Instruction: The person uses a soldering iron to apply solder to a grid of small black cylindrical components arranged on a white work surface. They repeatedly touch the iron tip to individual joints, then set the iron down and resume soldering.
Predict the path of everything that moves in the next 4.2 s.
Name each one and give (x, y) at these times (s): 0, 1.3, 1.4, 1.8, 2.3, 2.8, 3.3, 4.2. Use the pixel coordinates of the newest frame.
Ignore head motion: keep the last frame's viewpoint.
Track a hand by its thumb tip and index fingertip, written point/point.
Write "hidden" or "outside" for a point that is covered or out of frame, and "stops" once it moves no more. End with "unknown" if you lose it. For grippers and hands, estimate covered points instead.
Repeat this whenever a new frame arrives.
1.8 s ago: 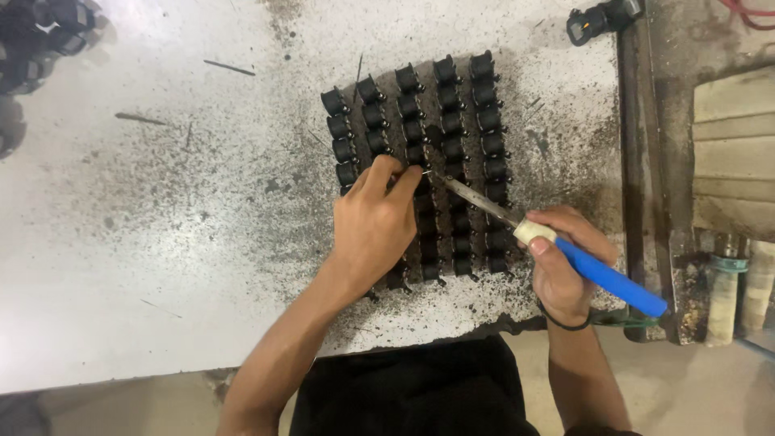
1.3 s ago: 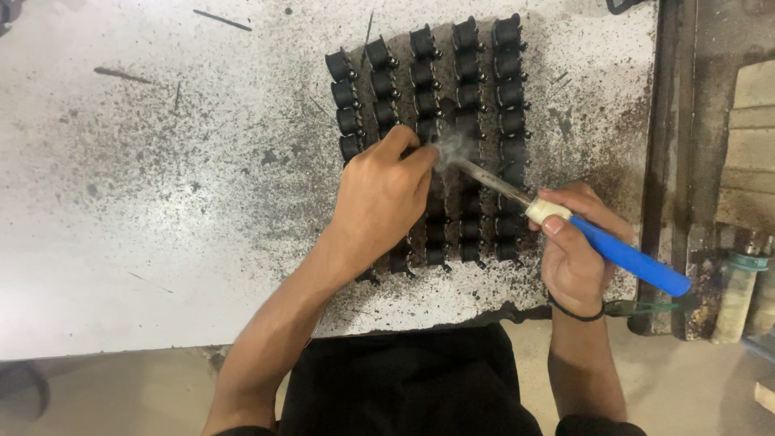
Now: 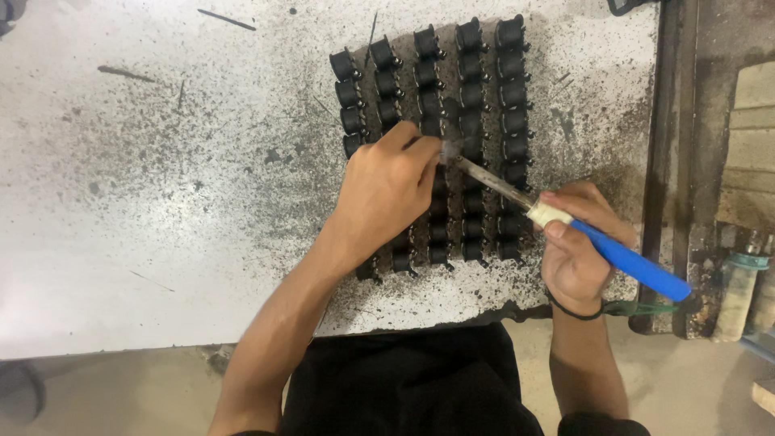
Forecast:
blue-handled soldering iron: (564, 222) (574, 254) (569, 253) (570, 254) (573, 293) (575, 279) (569, 283) (586, 287)
thin solder wire: (442, 147) (447, 176) (447, 178) (448, 176) (449, 185) (449, 194) (450, 203) hidden
left hand: (431, 156)/(434, 149) (429, 193)/(441, 177) (430, 192)/(441, 178) (432, 191)/(439, 179) (423, 213)/(433, 196) (433, 223)/(443, 206) stops
right hand: (559, 226)/(553, 202) (566, 257)/(563, 232) (569, 258)/(567, 231) (567, 261)/(568, 234) (569, 295)/(578, 264) (568, 286)/(565, 258) (570, 289)/(567, 261) (580, 296)/(583, 266)

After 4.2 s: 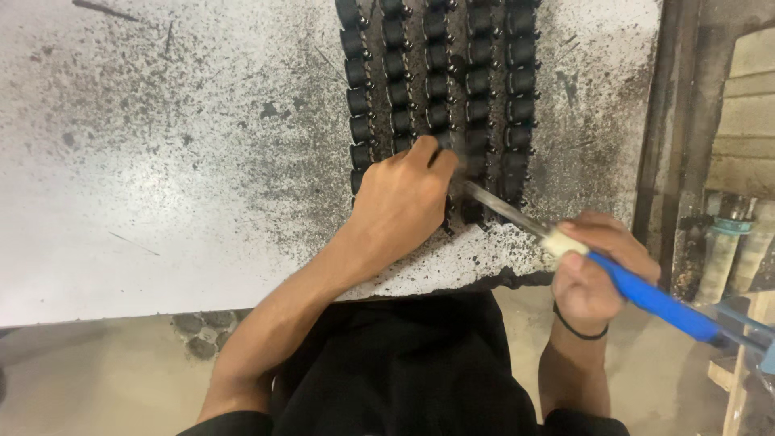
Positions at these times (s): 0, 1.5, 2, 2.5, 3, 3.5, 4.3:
blue-handled soldering iron: (580, 252) (559, 278) (631, 295) (582, 306) (589, 285) (596, 268) (596, 273)
thin solder wire: hidden hidden hidden (479, 212) (481, 201) (482, 190) (479, 184)
left hand: (433, 183)/(438, 169) (427, 211)/(439, 192) (439, 219)/(443, 203) (451, 240)/(471, 213) (453, 216)/(473, 188) (456, 216)/(473, 187) (458, 204)/(470, 187)
right hand: (575, 261)/(578, 232) (561, 281)/(564, 254) (613, 297)/(617, 282) (577, 311)/(582, 283) (586, 292)/(588, 264) (600, 267)/(587, 250) (588, 282)/(584, 255)

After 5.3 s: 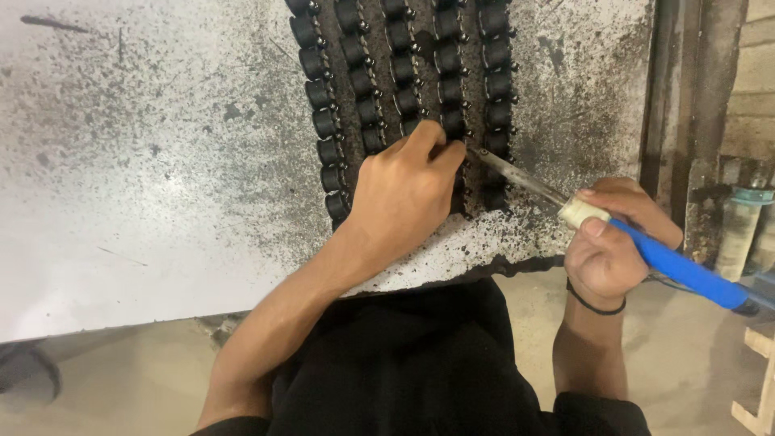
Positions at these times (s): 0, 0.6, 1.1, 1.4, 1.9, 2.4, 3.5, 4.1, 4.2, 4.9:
blue-handled soldering iron: (599, 222) (601, 220) (606, 221) (600, 222) (604, 176) (597, 184) (605, 183) (594, 159) (596, 159) (604, 149)
thin solder wire: (467, 148) (467, 145) (467, 143) (467, 142) (499, 75) (465, 116) (461, 117) (460, 86) (461, 90) (468, 81)
left hand: (443, 166)/(458, 149) (448, 172)/(457, 155) (442, 169)/(456, 151) (440, 168)/(454, 147) (445, 130)/(471, 85) (439, 132)/(454, 119) (446, 132)/(454, 115) (430, 103)/(455, 77) (431, 111)/(451, 89) (443, 108)/(451, 94)
right hand: (600, 229)/(594, 202) (604, 224)/(591, 201) (607, 226)/(599, 200) (601, 226)/(591, 202) (615, 175)/(596, 158) (594, 178)/(588, 163) (604, 172)/(598, 162) (602, 144)/(604, 136) (604, 143)/(602, 137) (616, 132)/(612, 125)

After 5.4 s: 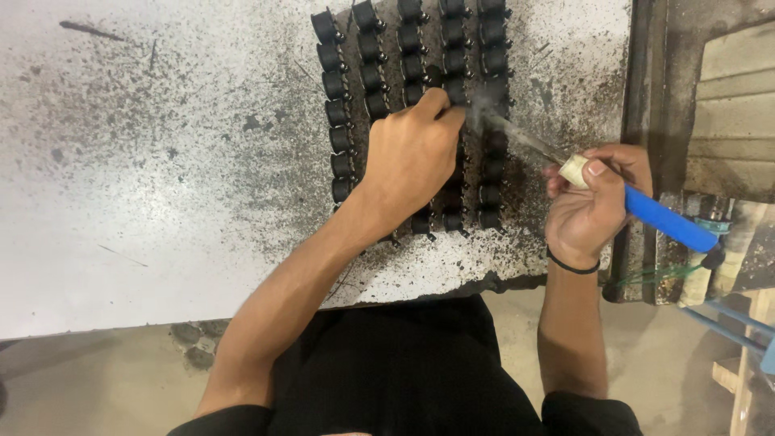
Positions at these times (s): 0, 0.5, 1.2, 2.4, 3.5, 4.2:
blue-handled soldering iron: (590, 179) (605, 175) (574, 158) (571, 148) (572, 130) (571, 127)
thin solder wire: (467, 110) (467, 109) (462, 86) (458, 86) hidden (457, 57)
left hand: (445, 129)/(455, 121) (449, 125)/(454, 115) (437, 101)/(451, 88) (440, 97)/(443, 95) (456, 21)/outside (438, 59)/(445, 57)
right hand: (596, 164)/(593, 159) (614, 159)/(614, 150) (578, 142)/(579, 134) (581, 132)/(579, 128) (576, 117)/(576, 110) (575, 110)/(576, 103)

